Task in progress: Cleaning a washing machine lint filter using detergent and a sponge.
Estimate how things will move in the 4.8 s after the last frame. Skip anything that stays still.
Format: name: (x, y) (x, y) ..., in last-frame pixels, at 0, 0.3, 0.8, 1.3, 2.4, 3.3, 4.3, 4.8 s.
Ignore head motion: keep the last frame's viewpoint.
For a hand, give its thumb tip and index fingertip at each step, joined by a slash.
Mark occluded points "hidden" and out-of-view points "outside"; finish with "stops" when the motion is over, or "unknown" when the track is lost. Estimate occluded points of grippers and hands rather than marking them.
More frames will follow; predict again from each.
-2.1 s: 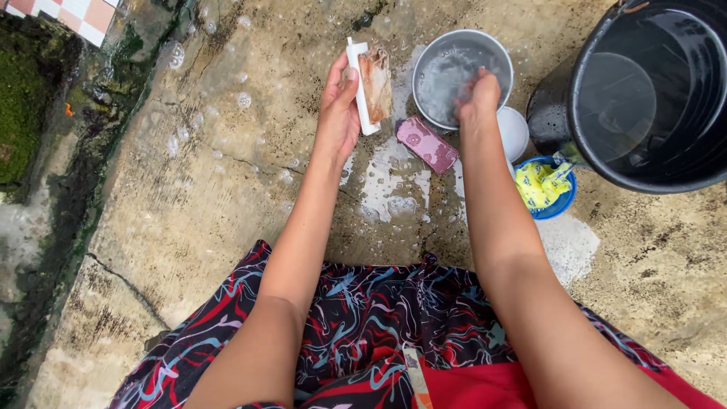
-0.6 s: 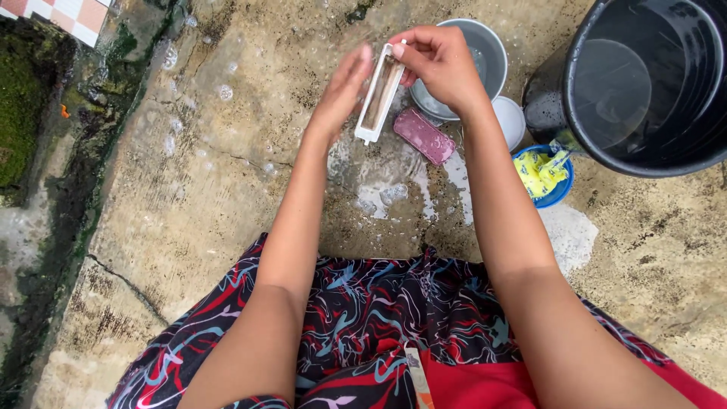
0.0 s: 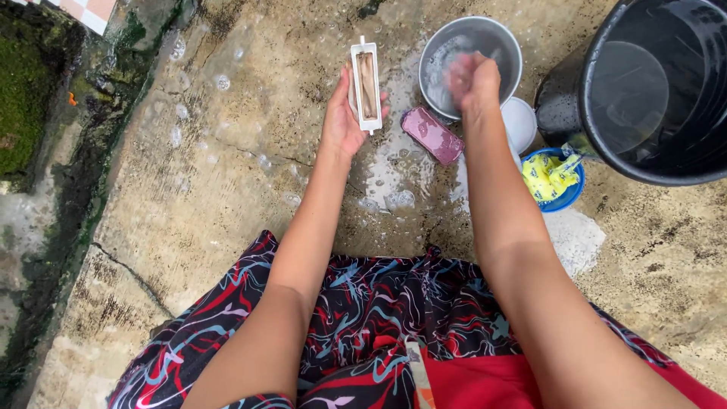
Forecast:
white plastic lint filter with brown mesh: (366, 86) (366, 82) (377, 69) (379, 66) (389, 69) (389, 86) (392, 100) (395, 81)
grey plastic water dipper: (469, 68) (469, 68) (469, 68) (469, 68) (469, 68) (469, 68) (448, 43) (443, 22)
left hand: (340, 73)/(366, 70) (350, 74)/(362, 66) (360, 73)/(372, 62) (366, 74)/(372, 66) (388, 81)/(388, 75) (378, 91)/(380, 65) (384, 98)/(393, 87) (394, 42)/(388, 39)
right hand: (481, 73)/(471, 79) (387, 60)/(380, 59) (384, 96)/(384, 83) (388, 97)/(389, 82) (401, 91)/(406, 60) (428, 52)/(425, 46) (459, 96)/(508, 41) (468, 52)/outside

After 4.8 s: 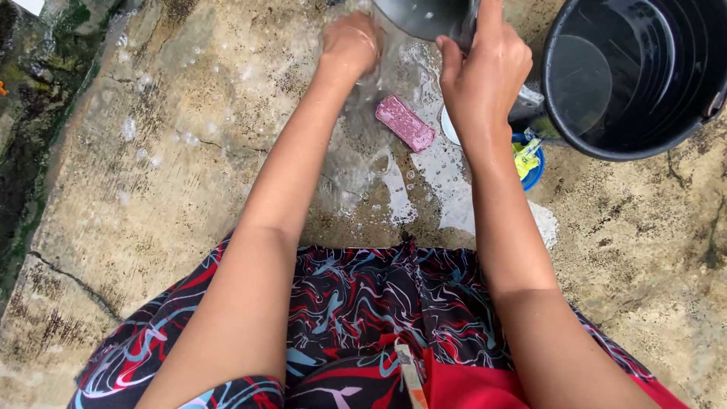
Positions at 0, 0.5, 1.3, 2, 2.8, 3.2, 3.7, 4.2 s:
white plastic lint filter with brown mesh: (370, 77) (373, 55) (380, 52) (373, 32) outside (318, 74) (382, 46) (373, 19)
grey plastic water dipper: (429, 14) (508, 12) (582, 57) (563, 27) (430, 133) stops
left hand: (368, 38)/(362, 35) (363, 30)/(363, 21) (364, 49)/(368, 40) (353, 16)/(363, 4) (284, 8)/outside (291, 38)/(296, 26) (400, 38)/(390, 33) outside
right hand: (446, 48)/outside (506, 30)/(533, 10) (583, 111)/(589, 120) (610, 18)/(586, 45) (453, 84)/(472, 91) (480, 59)/(468, 50) (402, 52)/(402, 29) (396, 54)/(393, 40)

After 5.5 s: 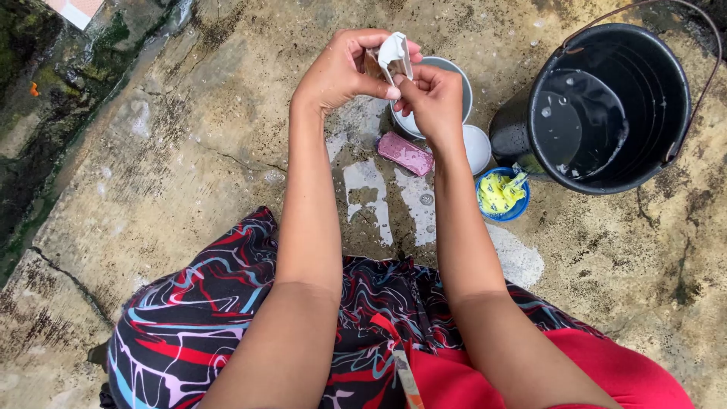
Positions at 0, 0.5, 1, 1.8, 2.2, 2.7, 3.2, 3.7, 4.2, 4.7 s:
white plastic lint filter with brown mesh: (392, 59) (388, 56) (393, 56) (350, 104) (338, 107) (349, 113) (353, 132) (360, 113) (376, 106) (379, 110)
left hand: (396, 100)/(413, 50) (392, 95)/(408, 42) (396, 96)/(414, 46) (354, 104)/(338, 64) (332, 81)/(345, 81) (342, 88)/(354, 94) (356, 99)/(361, 103) (355, 91)/(362, 99) (376, 84)/(379, 87) (389, 81)/(390, 95)
right hand: (398, 76)/(396, 81) (408, 75)/(394, 70) (403, 77)/(400, 77) (399, 64)/(380, 70) (440, 81)/(431, 79) (406, 76)/(392, 71) (379, 67)/(359, 81) (432, 72)/(415, 70) (380, 99)/(385, 66) (393, 95)/(394, 80)

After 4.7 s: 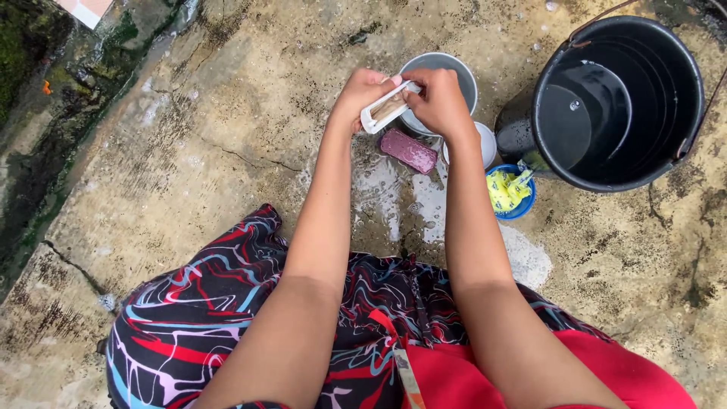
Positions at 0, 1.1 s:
white plastic lint filter with brown mesh: (390, 107) (403, 54)
left hand: (399, 78)/(401, 92) (353, 60)/(356, 69)
right hand: (404, 91)/(404, 76) (432, 69)/(434, 53)

